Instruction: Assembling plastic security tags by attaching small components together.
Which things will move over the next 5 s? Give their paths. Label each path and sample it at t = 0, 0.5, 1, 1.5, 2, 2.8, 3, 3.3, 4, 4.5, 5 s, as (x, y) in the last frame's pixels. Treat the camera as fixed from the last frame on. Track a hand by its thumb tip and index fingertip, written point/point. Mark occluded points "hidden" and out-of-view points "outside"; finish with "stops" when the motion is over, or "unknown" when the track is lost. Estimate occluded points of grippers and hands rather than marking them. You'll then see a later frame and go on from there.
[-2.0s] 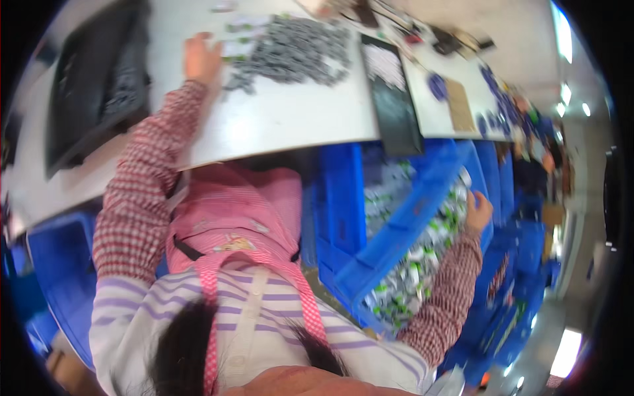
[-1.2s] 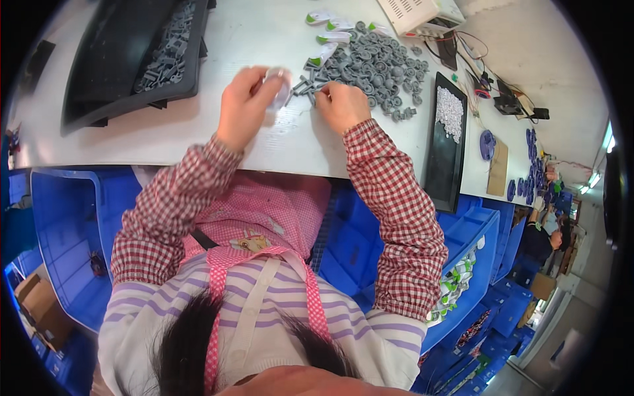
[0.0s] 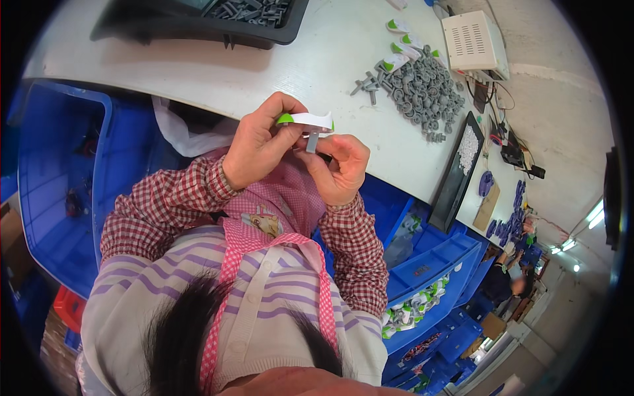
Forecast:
white and green plastic shell: (306, 122) (300, 124) (298, 118) (301, 105) (300, 107) (286, 107) (287, 103) (285, 104) (311, 110) (312, 112) (330, 125)
gray T-shaped plastic pin: (312, 143) (307, 135) (301, 119) hidden hidden hidden hidden hidden hidden hidden hidden
round gray plastic piece: hidden hidden hidden (432, 136) (308, 119) (298, 118) (297, 116) (294, 118) (309, 127) (307, 131) (337, 141)
tiny white plastic cap: hidden hidden hidden hidden hidden hidden (455, 163) (455, 155) (308, 130) (306, 133) (337, 141)
left hand: (299, 128)/(305, 112) (293, 129)/(303, 123) (296, 115)/(301, 115) (305, 116)/(301, 101) (301, 116)/(293, 112) (290, 109)/(281, 112) (288, 109)/(280, 111) (287, 111)/(279, 113) (307, 121)/(298, 120) (306, 122)/(299, 120) (334, 130)/(328, 128)
right hand: (303, 158)/(332, 137) (314, 146)/(319, 137) (384, 126)/(396, 114) (427, 145)/(431, 140) (319, 130)/(320, 122) (453, 179)/(461, 169) (450, 174)/(456, 164) (454, 164)/(454, 155) (315, 137)/(322, 137) (315, 135)/(324, 135) (342, 158)/(348, 153)

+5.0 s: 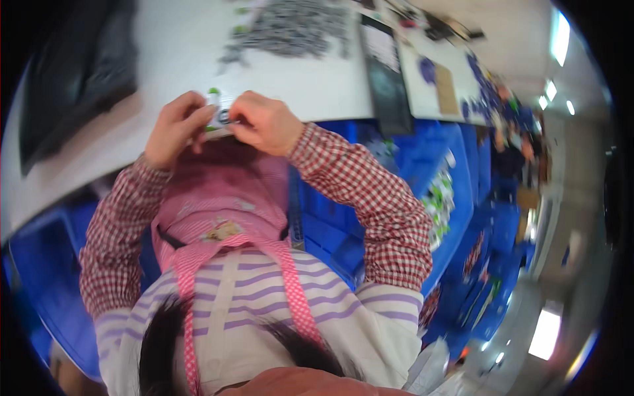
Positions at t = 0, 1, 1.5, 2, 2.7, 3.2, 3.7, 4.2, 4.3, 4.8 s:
white and green plastic shell: (242, 21) (241, 19) (186, 86) (194, 113) (192, 131) (191, 115) (182, 110) (191, 106) stops
gray T-shaped plastic pin: hidden hidden (239, 60) (204, 134) (198, 130) (197, 116) (196, 110) hidden hidden hidden
round gray plastic piece: (342, 51) (342, 51) (342, 51) (342, 51) (342, 51) (342, 51) (345, 54) (215, 108) (212, 107) (206, 111)
left hand: (212, 109)/(210, 111) (239, 17)/(224, 18) (180, 83)/(177, 76) (180, 124)/(178, 109) (182, 139)/(181, 123) (184, 115)/(190, 108) (193, 112)/(180, 101) (193, 116)/(186, 112) (195, 117)/(190, 114) (194, 111)/(189, 116)
right hand: (240, 126)/(239, 118) (297, 78)/(298, 73) (242, 63)/(242, 55) (209, 151)/(206, 120) (202, 149)/(210, 108) (245, 94)/(249, 78) (345, 59)/(342, 51) (222, 115)/(219, 102) (221, 114)/(218, 102) (227, 114)/(221, 100)

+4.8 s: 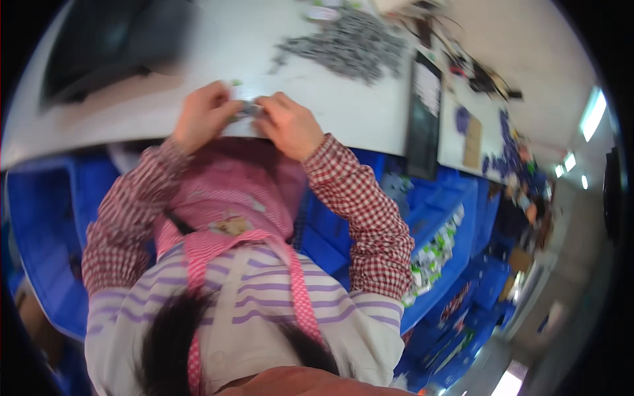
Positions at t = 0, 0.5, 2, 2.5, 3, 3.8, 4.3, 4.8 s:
white and green plastic shell: (236, 96) (222, 99) (242, 100) (245, 99) (236, 101) hidden hidden hidden
tiny white plastic cap: hidden (436, 115) (254, 115) (250, 121) (246, 110) hidden hidden hidden
left hand: (236, 105)/(229, 108) (223, 105)/(217, 110) (243, 110)/(239, 112) (242, 110)/(240, 111) (233, 109)/(230, 112) (326, 16)/(321, 9) outside outside
right hand: (267, 118)/(266, 102) (432, 129)/(435, 116) (262, 118)/(265, 115) (254, 126)/(265, 120) (250, 121)/(262, 111) (462, 234)/(470, 235) (356, 80)/(358, 74) (302, 51)/(301, 48)

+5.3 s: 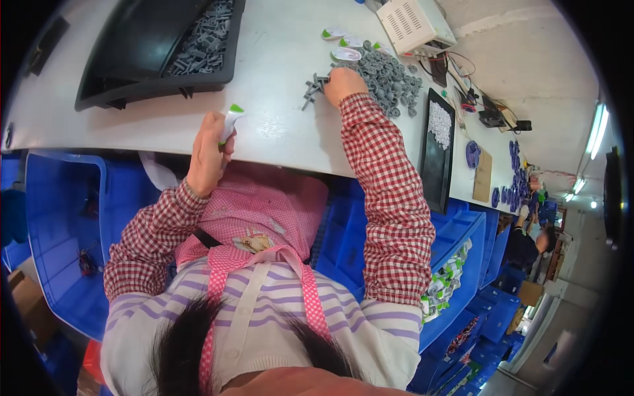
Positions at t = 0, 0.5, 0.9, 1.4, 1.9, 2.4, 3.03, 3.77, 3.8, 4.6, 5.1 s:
white and green plastic shell: (230, 125) (253, 122) (258, 128) (261, 125) (264, 138) (273, 142) (274, 133) (263, 120) (261, 120) (271, 131) (264, 131)
gray T-shaped plastic pin: (326, 80) (315, 120) (313, 116) (307, 133) (279, 146) (270, 151) (277, 140) hidden hidden hidden hidden
round gray plastic piece: hidden hidden hidden hidden hidden hidden (397, 114) (294, 141) (293, 141) (276, 141) (268, 142)
left hand: (219, 119)/(232, 130) (254, 132)/(256, 120) (255, 139)/(258, 121) (259, 135)/(262, 120) (262, 145)/(266, 129) (265, 151)/(269, 140) (269, 141)/(269, 124) (263, 132)/(258, 124) (262, 133)/(257, 125) (268, 134)/(262, 140) (258, 134)/(253, 140)
right hand: (332, 84)/(333, 82) (322, 127)/(320, 124) (322, 130)/(318, 118) (308, 141)/(303, 129) (279, 161)/(275, 146) (281, 148)/(290, 133) (392, 118)/(394, 107) (293, 148)/(305, 135) (292, 148)/(303, 134) (327, 142)/(330, 126) (440, 160)/(442, 150)

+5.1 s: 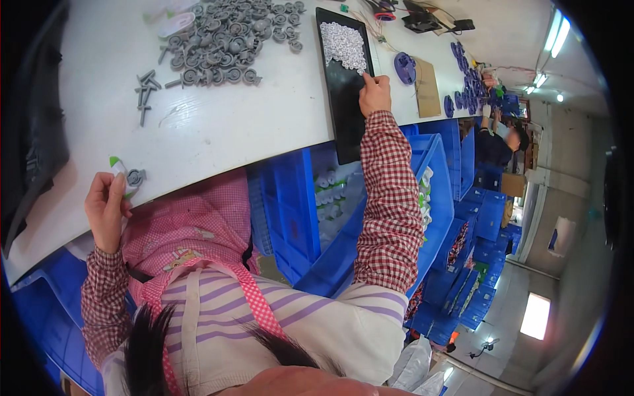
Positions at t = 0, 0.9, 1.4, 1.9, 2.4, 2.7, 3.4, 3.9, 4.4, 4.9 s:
white and green plastic shell: (120, 175) (124, 174) (125, 170) (135, 167) (134, 165) (135, 162) (208, 161) hidden hidden hidden
white and green plastic shell: (160, 10) (160, 10) (160, 10) (160, 10) (160, 10) (160, 10) (160, 10) (160, 10) (177, 5) (130, 106)
gray T-shaped plastic pin: (174, 83) (174, 83) (174, 83) (174, 83) (174, 83) (174, 83) (174, 83) (174, 83) (179, 83) (169, 150)
round gray plastic piece: (135, 178) (138, 176) (139, 175) (148, 176) (144, 176) (144, 180) hidden hidden hidden hidden
tiny white plastic cap: hidden (367, 75) (335, 88) (185, 161) (153, 174) (154, 175) hidden hidden hidden hidden
left hand: (119, 179)/(121, 185) (122, 178)/(124, 183) (126, 176)/(126, 181) (135, 174)/(137, 176) (137, 177)/(137, 178) (139, 176)/(136, 177) (160, 172)/(169, 169) (134, 102)/(138, 96) (168, 8)/(160, 4) (121, 115)/(127, 114)
right hand: (365, 88)/(363, 74) (367, 82)/(369, 83) (341, 83)/(326, 83) (189, 169)/(182, 161) (158, 176)/(163, 171) (159, 176)/(166, 168) (234, 175)/(231, 161) (444, 200)/(455, 195) (186, 83)/(187, 73) (185, 163)/(177, 152)

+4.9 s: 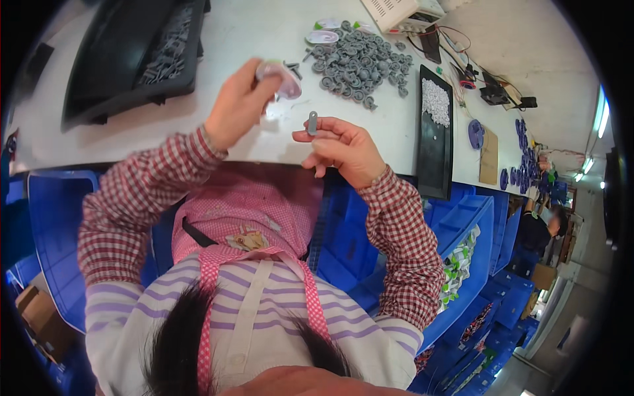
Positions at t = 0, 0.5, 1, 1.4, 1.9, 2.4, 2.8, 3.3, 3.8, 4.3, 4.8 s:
white and green plastic shell: (279, 78) (258, 134) (260, 140) (241, 130) (232, 134) (244, 132) (244, 130) (227, 134) (225, 134) (232, 135) (257, 129)
gray T-shaped plastic pin: (312, 123) (260, 152) (257, 147) (243, 134) hidden hidden hidden hidden hidden hidden hidden
round gray plastic piece: (369, 103) (369, 103) (369, 103) (371, 104) (312, 122) (254, 143) (248, 142) (241, 143) (243, 142) (244, 144) (250, 145)
tiny white plastic cap: hidden hidden hidden hidden hidden hidden hidden hidden (434, 121) (397, 116) (256, 146)
left hand: (280, 79)/(282, 81) (246, 143)/(251, 132) (248, 141)/(256, 133) (237, 129)/(235, 119) (234, 150)/(227, 137) (240, 143)/(237, 140) (242, 136)/(237, 139) (230, 136)/(224, 145) (228, 133)/(223, 141) (234, 137)/(230, 144) (249, 137)/(244, 140)
right hand: (315, 140)/(307, 131) (267, 168)/(263, 155) (267, 148)/(276, 139) (370, 110)/(380, 104) (320, 132)/(325, 124) (265, 149)/(267, 142) (260, 149)/(261, 142) (400, 126)/(402, 112) (431, 132)/(433, 122) (404, 119)/(398, 113) (261, 150)/(266, 148)

